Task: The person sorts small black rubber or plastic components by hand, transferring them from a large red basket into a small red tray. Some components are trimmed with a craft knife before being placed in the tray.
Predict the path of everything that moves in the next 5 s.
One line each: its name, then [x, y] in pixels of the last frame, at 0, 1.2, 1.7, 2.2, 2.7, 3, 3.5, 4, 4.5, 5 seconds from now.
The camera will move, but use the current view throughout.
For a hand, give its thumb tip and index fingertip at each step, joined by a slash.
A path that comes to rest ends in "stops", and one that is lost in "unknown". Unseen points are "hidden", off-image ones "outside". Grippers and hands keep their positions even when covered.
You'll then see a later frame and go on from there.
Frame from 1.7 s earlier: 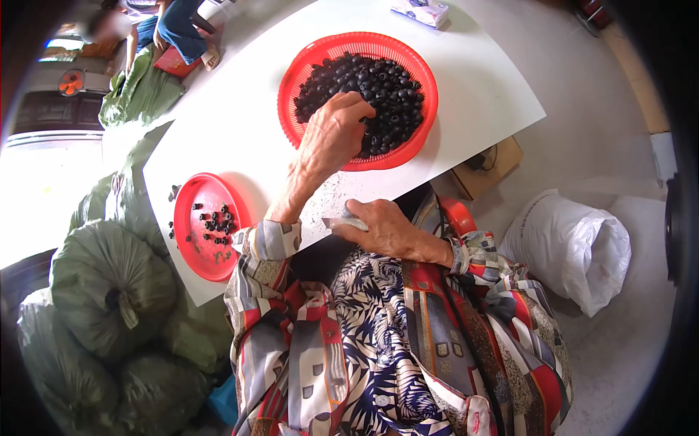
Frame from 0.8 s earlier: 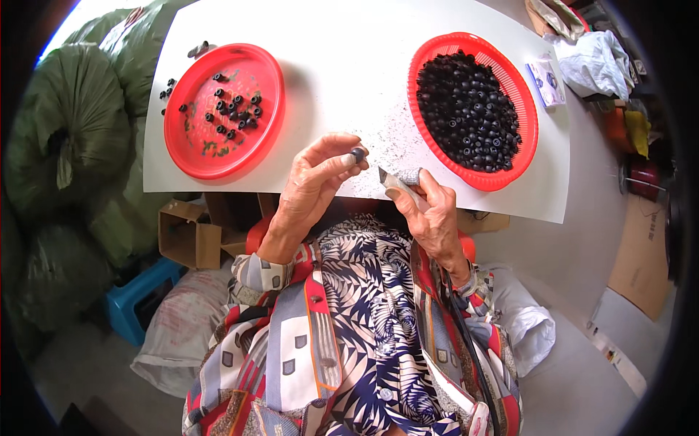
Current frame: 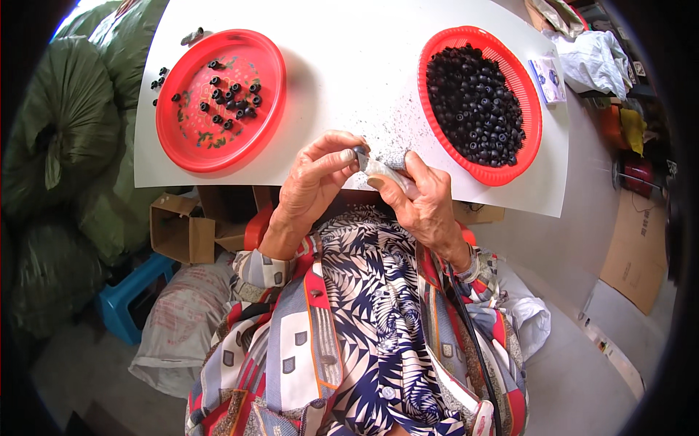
craft knife: [384, 172] [373, 161] [378, 171] [384, 171] [383, 171] [381, 172] [377, 175] [374, 176] [373, 179] [367, 180]
small black rubber component: [359, 153] [332, 152] [340, 153] [344, 151] [342, 150] [350, 148] [349, 156] [349, 159] [346, 163] [340, 167]
left hand: [346, 156]/[354, 142] [317, 155]/[328, 143] [323, 148]/[338, 140] [332, 153]/[340, 143] [329, 147]/[338, 145] [337, 150]/[349, 143] [336, 157]/[342, 147] [334, 158]/[343, 148] [332, 158]/[343, 151] [327, 161]/[332, 159]
right hand: [374, 181]/[397, 179] [363, 166]/[386, 167] [369, 179]/[388, 178] [376, 177]/[394, 179] [376, 177]/[396, 180] [372, 180]/[396, 181] [364, 184]/[391, 181] [362, 185]/[389, 182] [361, 189]/[387, 184] [357, 191]/[383, 183]

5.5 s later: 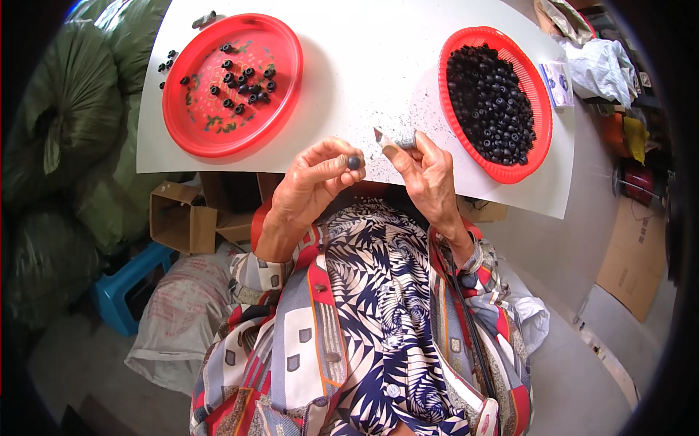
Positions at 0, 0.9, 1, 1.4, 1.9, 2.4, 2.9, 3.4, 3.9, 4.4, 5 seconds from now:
craft knife: [391, 147] [401, 168] [405, 172] [401, 173] [391, 176] [389, 180] [394, 180] [416, 169] [409, 163] [403, 165] [401, 166]
small black rubber component: [354, 162] [355, 152] [325, 131] hidden hidden hidden hidden hidden hidden hidden hidden
small black rubber component: hidden hidden hidden hidden hidden hidden [388, 126] [374, 138] [376, 139] [377, 145] [377, 149]
left hand: [339, 157]/[349, 152] [345, 151]/[357, 144] [311, 129]/[318, 120] [230, 86]/[226, 80] [466, 113]/[468, 102] [470, 112]/[480, 104] [376, 128]/[389, 115] [365, 138]/[374, 126] [366, 143]/[376, 126] [368, 145]/[371, 132] [367, 149]/[371, 136]
right hand: [389, 150]/[404, 161] [404, 171]/[416, 184] [405, 174]/[419, 186] [394, 179]/[398, 170] [383, 184]/[399, 179] [379, 190]/[394, 183] [385, 183]/[395, 180] [411, 171]/[428, 181] [401, 171]/[426, 175] [396, 173]/[419, 176] [391, 175]/[416, 176]

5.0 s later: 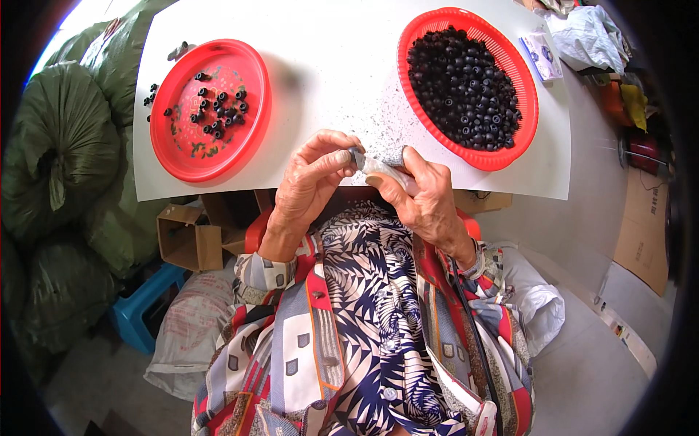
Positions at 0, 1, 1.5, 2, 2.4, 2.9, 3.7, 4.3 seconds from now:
craft knife: [381, 169] [369, 154] [370, 161] [374, 166] [373, 167] [366, 175] stops
small black rubber component: [354, 155] [326, 158] [333, 154] [335, 152] [337, 155] [340, 158] [340, 160] [335, 158]
left hand: [344, 157]/[346, 143] [318, 163]/[322, 146] [321, 161]/[327, 148] [319, 156]/[330, 143] [322, 159]/[332, 146] [328, 162]/[332, 149] [330, 165]/[333, 152] [325, 163]/[324, 152]
right hand: [371, 180]/[399, 177] [369, 156]/[389, 169] [370, 165]/[392, 175] [369, 172]/[390, 175] [367, 174]/[388, 176] [357, 183]/[380, 180] [354, 183]/[380, 181] [350, 180]/[379, 180]

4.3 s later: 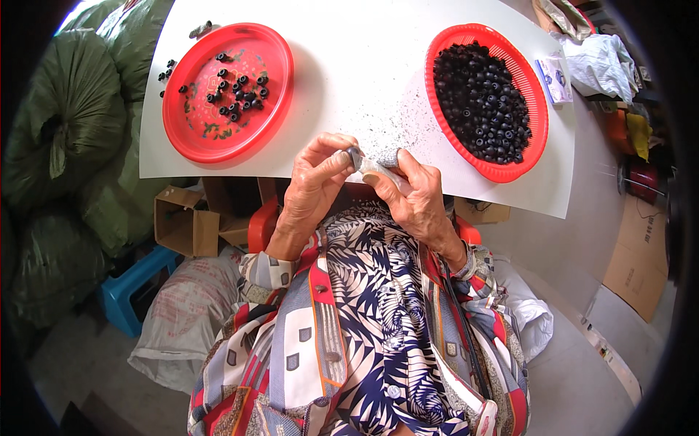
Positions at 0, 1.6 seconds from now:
craft knife: [378, 170] [400, 171]
left hand: [343, 157]/[343, 147] [348, 152]/[359, 143]
right hand: [367, 176]/[394, 179] [397, 176]/[415, 187]

